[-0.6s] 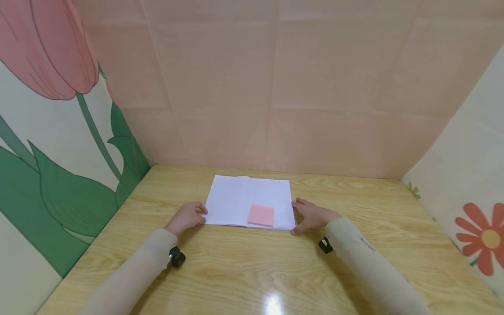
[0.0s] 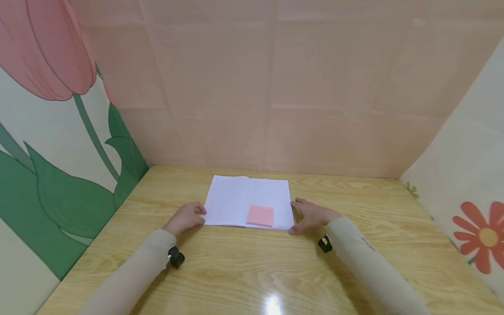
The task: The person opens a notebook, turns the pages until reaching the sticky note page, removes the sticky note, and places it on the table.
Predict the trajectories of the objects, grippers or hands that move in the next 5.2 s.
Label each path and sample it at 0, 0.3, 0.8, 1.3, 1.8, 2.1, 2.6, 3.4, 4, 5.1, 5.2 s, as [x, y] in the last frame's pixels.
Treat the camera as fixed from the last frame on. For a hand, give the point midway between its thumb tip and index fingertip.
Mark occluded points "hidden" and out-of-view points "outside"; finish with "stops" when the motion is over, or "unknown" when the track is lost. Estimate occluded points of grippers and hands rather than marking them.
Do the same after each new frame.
right hand: [300, 216] [295, 205] [279, 212] [277, 219] [278, 218] [280, 217] stops

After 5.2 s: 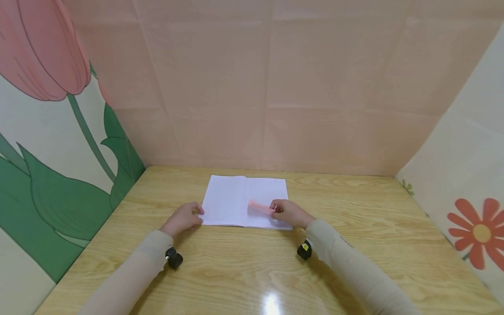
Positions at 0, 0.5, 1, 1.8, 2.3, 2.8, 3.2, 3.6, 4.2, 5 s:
pink sticky note: [261, 207] [261, 207] [261, 212] [300, 180] [308, 192] [305, 200] [304, 200] [302, 201] stops
right hand: [281, 215] [281, 215] [281, 217] [318, 190] [327, 199] [324, 206] [324, 207] [323, 209] stops

